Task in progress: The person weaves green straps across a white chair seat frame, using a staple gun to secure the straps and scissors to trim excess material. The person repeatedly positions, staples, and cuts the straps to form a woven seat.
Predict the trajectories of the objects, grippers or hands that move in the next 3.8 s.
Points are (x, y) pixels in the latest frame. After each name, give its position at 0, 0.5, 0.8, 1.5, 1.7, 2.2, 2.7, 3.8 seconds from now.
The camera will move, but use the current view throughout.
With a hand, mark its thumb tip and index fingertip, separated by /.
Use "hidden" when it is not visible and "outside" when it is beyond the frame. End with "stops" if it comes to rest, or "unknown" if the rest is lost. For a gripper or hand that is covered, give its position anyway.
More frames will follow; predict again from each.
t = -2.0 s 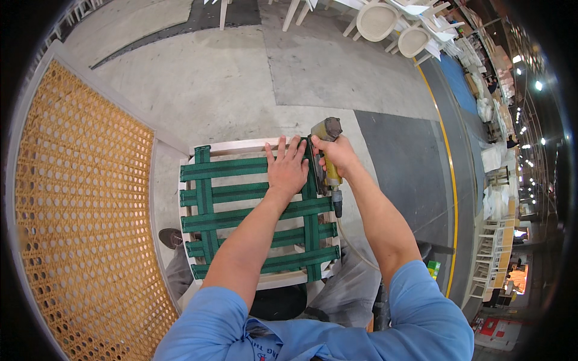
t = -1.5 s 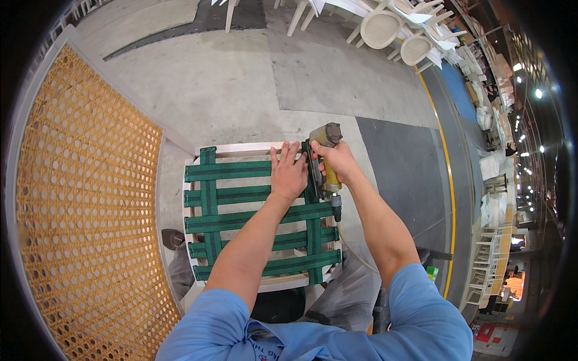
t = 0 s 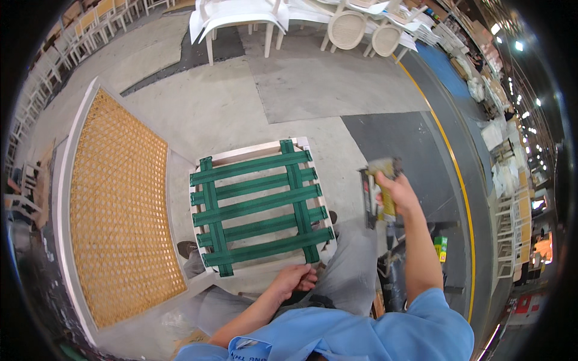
yellow pneumatic staple gun: (383, 188) (411, 273) (411, 273) (417, 283) stops
long green webbing strap: (310, 253) (306, 253) (306, 253) (310, 252) (311, 263) (304, 246) (303, 245) (286, 248)
left hand: (306, 258)/(311, 266) (283, 245)/(290, 254) (282, 243)/(288, 246) (321, 260)/(317, 259) (320, 279)/(314, 278) (318, 251)/(300, 245) (317, 249)/(303, 241) (309, 263)/(302, 260)
right hand: (376, 174)/(376, 175) (417, 256)/(411, 262) (414, 263)/(414, 267) (320, 246)/(319, 246) (306, 250)/(306, 253) (308, 254)/(310, 251) (302, 250)/(303, 249) (303, 234)/(295, 230)

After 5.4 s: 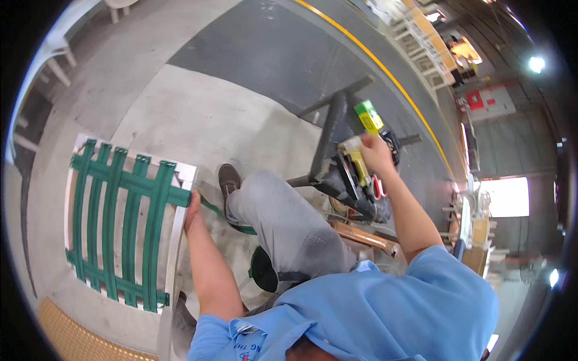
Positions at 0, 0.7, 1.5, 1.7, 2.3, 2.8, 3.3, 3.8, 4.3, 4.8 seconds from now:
yellow pneumatic staple gun: (356, 161) (257, 165) (198, 201) (197, 205) (216, 191) (196, 196) (195, 206) (365, 136) (369, 164) (352, 159)
long green webbing strap: (185, 199) (193, 185) (196, 179) (198, 177) (202, 195) (182, 208) (182, 210) (179, 214) (175, 218) (186, 220)
left hand: (171, 196)/(171, 187) (169, 178)/(172, 170) (171, 178)/(177, 169) (173, 179)/(180, 171) (210, 204)/(210, 193) (161, 191)/(170, 185) (161, 188)/(168, 186) (161, 196)/(168, 195) (168, 208)/(169, 208) (176, 208)/(179, 207)
right hand: (344, 153)/(344, 149) (254, 172)/(253, 158) (207, 208)/(203, 190) (206, 211)/(203, 193) (216, 191)/(218, 180) (198, 198)/(198, 185) (200, 205)/(200, 191) (349, 108)/(342, 112) (349, 148)/(344, 155) (367, 183)/(375, 171)

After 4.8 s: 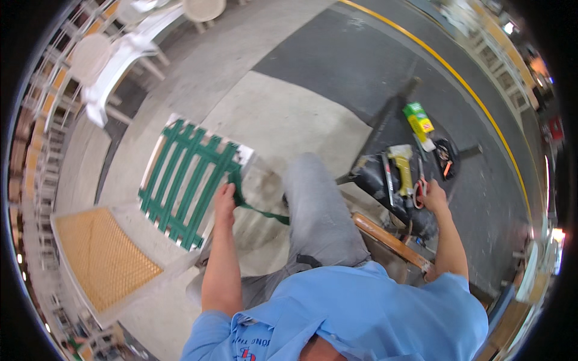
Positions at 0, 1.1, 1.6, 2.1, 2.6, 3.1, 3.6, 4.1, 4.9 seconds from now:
red-handled scissors: (421, 186) (266, 166) (284, 143) (426, 180) (406, 176) hidden hidden hidden hidden
long green webbing strap: (238, 194) (232, 194) (227, 221) (233, 227) (231, 228) (230, 219) (229, 224) (206, 202) (200, 197)
left hand: (232, 182)/(236, 183) (226, 179)/(231, 182) (217, 209)/(221, 211) (223, 222)/(224, 223) (221, 224)/(225, 224) (217, 216)/(219, 210) (229, 227)/(232, 220) (191, 198)/(193, 191) (186, 199)/(187, 194)
right hand: (419, 199)/(431, 187) (276, 174)/(264, 165) (294, 153)/(286, 136) (423, 184)/(428, 173) (402, 147)/(407, 130) (233, 164)/(230, 159) (211, 203)/(216, 203) (188, 180)/(187, 177) (184, 177)/(191, 174)

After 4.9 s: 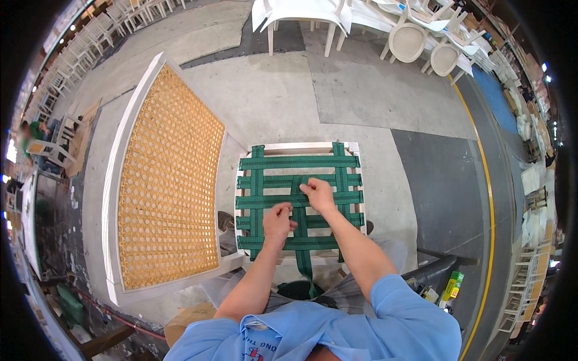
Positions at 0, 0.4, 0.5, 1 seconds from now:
left hand: (288, 207)/(290, 201) (294, 172)/(295, 174) (293, 173)/(294, 176) (289, 171)/(289, 175)
right hand: (301, 187)/(308, 191) (303, 160)/(303, 157) (304, 155)/(305, 154) (297, 163)/(300, 164)

